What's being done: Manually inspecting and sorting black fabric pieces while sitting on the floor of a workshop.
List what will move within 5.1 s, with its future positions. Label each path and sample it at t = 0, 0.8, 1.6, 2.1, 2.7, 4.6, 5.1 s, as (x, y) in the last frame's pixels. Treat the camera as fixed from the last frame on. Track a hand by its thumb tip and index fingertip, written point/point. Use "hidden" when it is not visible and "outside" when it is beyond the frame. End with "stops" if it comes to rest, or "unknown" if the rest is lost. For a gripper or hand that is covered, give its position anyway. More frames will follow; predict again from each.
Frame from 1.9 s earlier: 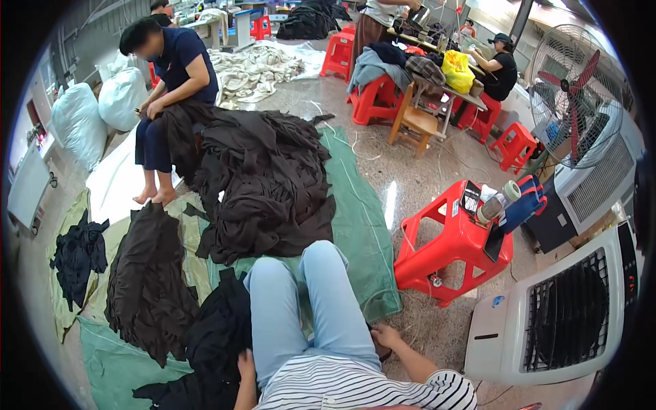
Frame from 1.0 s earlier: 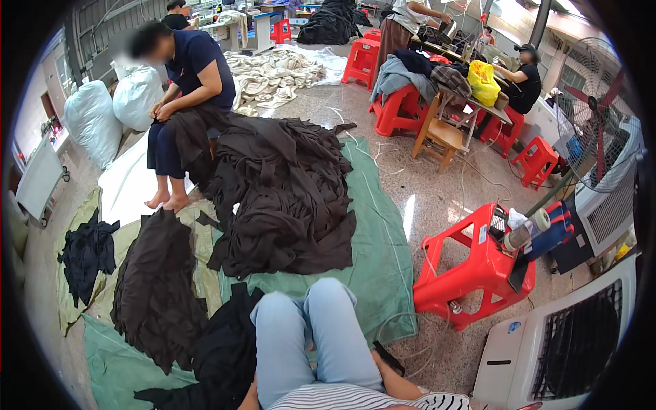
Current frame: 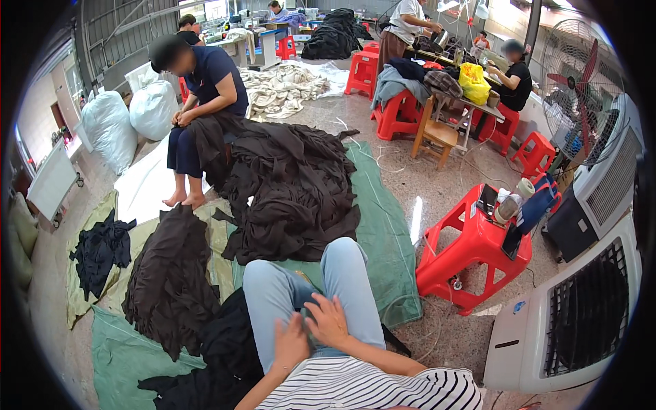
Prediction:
black fabric garment bundle: (228, 343) (228, 343) (228, 343) (228, 343) (228, 343) (258, 328) (268, 334)
left hand: (307, 340)/(305, 324) (303, 326)/(303, 312) (306, 318)/(306, 305) (327, 331)/(326, 320) (302, 332)/(296, 319) (201, 292)/(206, 291) (268, 292)/(248, 278)
right hand: (308, 320)/(308, 305) (286, 327)/(292, 322) (290, 320)/(297, 317) (292, 323)/(297, 325) (326, 287)/(333, 276) (368, 279)/(370, 259) (374, 288)/(374, 268)

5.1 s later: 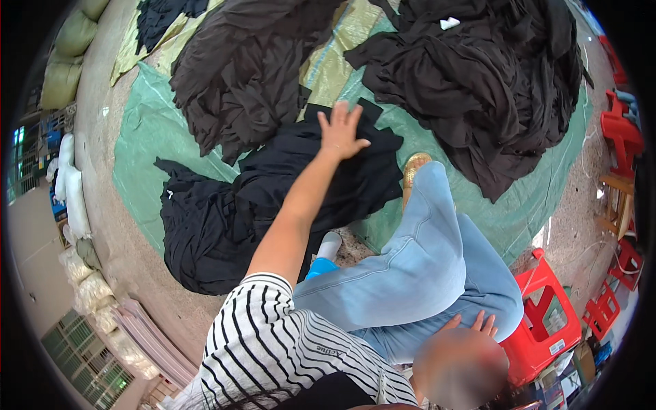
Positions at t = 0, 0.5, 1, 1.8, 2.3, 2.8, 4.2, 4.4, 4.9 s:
black fabric garment bundle: (328, 174) (315, 183) (296, 192) outside (336, 392) outside (337, 400) outside (335, 400)
left hand: (367, 142)/(356, 106) (360, 217)/(382, 174) (299, 166)/(293, 152) outside (297, 293)/(295, 289) (373, 241)/(425, 238) (237, 315)/(234, 315) (150, 359)/(140, 362) (241, 298)/(241, 292)
right hand: (463, 318)/(486, 312) (462, 314)/(481, 308) (455, 306)/(472, 299) (463, 315)/(491, 314) (477, 328)/(494, 325) (404, 368)/(412, 372) (505, 267)/(510, 253) (447, 253)/(459, 229) (473, 275)/(483, 271)

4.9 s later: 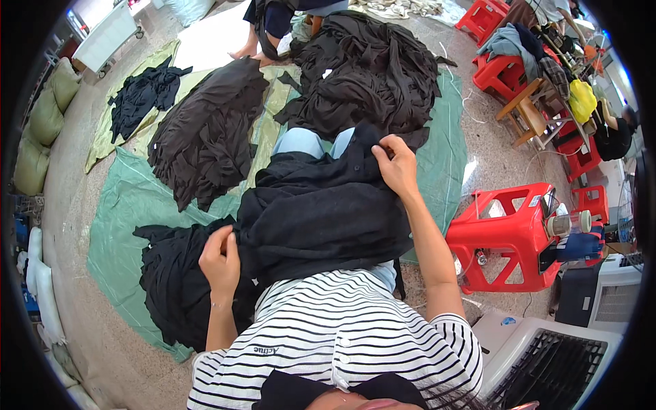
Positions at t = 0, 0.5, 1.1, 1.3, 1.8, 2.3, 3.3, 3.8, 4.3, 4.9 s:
black fabric garment bundle: (323, 215) (336, 208) (356, 201) (383, 146) (348, 205) (342, 212) (350, 211) (336, 215) (342, 201) (335, 203)
left hand: (232, 236)/(232, 230) (301, 191)/(296, 178) (306, 187)/(292, 150) (299, 219)/(301, 183) (249, 211)/(251, 179) (329, 181)/(332, 176) (349, 185)/(343, 192) (356, 163)/(358, 171) (353, 180)/(349, 180) (352, 193)/(353, 198)
right hand: (376, 147)/(382, 145) (403, 151)/(406, 160) (402, 124)/(409, 116) (523, 59)/(537, 54) (444, 164)/(447, 167) (404, 183)/(395, 167) (388, 131)/(398, 115) (369, 181)/(374, 178) (349, 208)/(355, 202) (357, 199)/(361, 194)

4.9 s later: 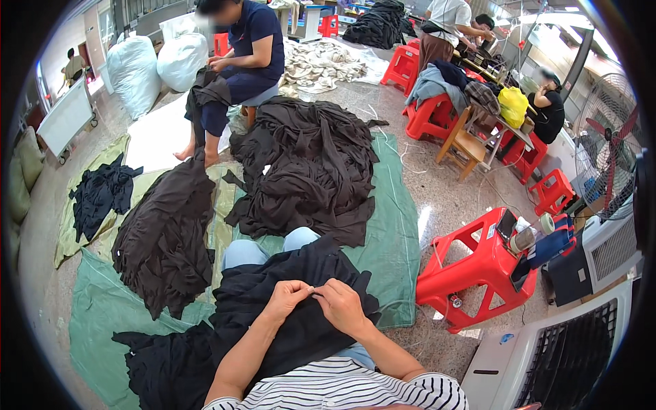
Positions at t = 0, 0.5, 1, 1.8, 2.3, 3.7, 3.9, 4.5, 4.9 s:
black fabric garment bundle: (297, 302) (293, 305) (279, 308) (267, 308) stops
left hand: (311, 289)/(313, 293) (314, 300)/(312, 296) (316, 296)/(319, 295) (338, 296)/(315, 301) (339, 277)/(335, 281) (328, 293)/(327, 299) (328, 296)/(327, 298) (328, 298)/(326, 302) (328, 299)/(326, 305)
right hand: (317, 296)/(319, 291) (318, 300)/(319, 296) (324, 295)/(325, 291) (316, 310)/(320, 307) (317, 308)/(317, 303) (333, 299)/(332, 295) (334, 298)/(333, 294) (334, 302)/(333, 298) (333, 303)/(331, 298)

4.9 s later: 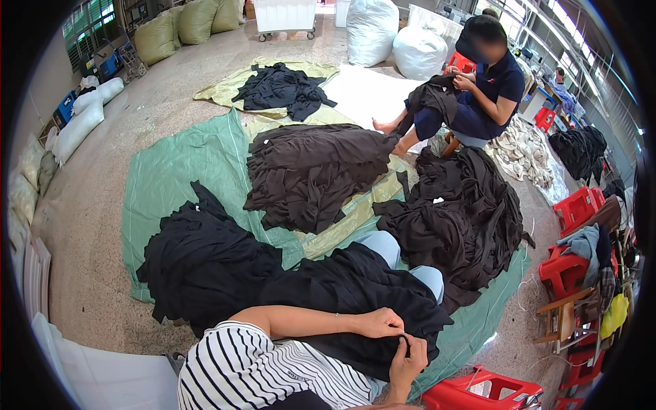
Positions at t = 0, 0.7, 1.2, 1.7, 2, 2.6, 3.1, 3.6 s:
black fabric garment bundle: (357, 297) (355, 299) (366, 302) (372, 321) (368, 302) (353, 296) stops
left hand: (403, 334)/(395, 336) (399, 335)/(400, 335) (399, 329)/(399, 331) (415, 338)/(394, 324) (428, 332)/(422, 327) (431, 328)/(421, 332) (436, 331)/(427, 322) (426, 319)/(417, 314)
right hand: (403, 340)/(407, 336) (408, 337)/(408, 337) (404, 332)/(404, 333) (384, 344)/(391, 343) (396, 345)/(399, 338) (415, 341)/(424, 342) (413, 337)/(420, 339) (422, 342)/(425, 343)

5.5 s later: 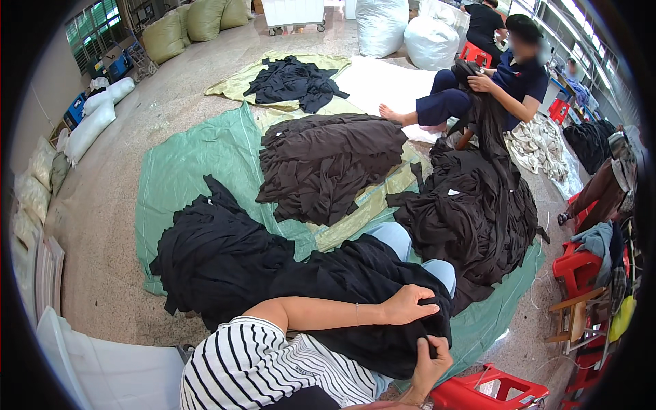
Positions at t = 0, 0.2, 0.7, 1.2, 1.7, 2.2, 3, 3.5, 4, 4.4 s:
black fabric garment bundle: (364, 289) (364, 289) (364, 288) (365, 288) (390, 297) (409, 313) (407, 311) (399, 306) (414, 380) (409, 355)
left hand: (435, 308)/(427, 305) (430, 325)/(425, 319) (423, 331)/(417, 332) (420, 331)/(413, 332) (406, 329)/(403, 331) (395, 326)/(389, 327) (385, 330)/(378, 328) (404, 328)/(399, 329) (374, 367)/(437, 321) (333, 372)/(350, 363)
right hand: (423, 341)/(426, 341) (432, 343)/(436, 343) (421, 340)/(427, 340) (414, 339)/(419, 338) (406, 337)/(413, 337) (392, 334)/(401, 334) (387, 336)/(395, 333) (409, 332)/(404, 333) (445, 390)/(451, 390) (525, 344)/(532, 332)

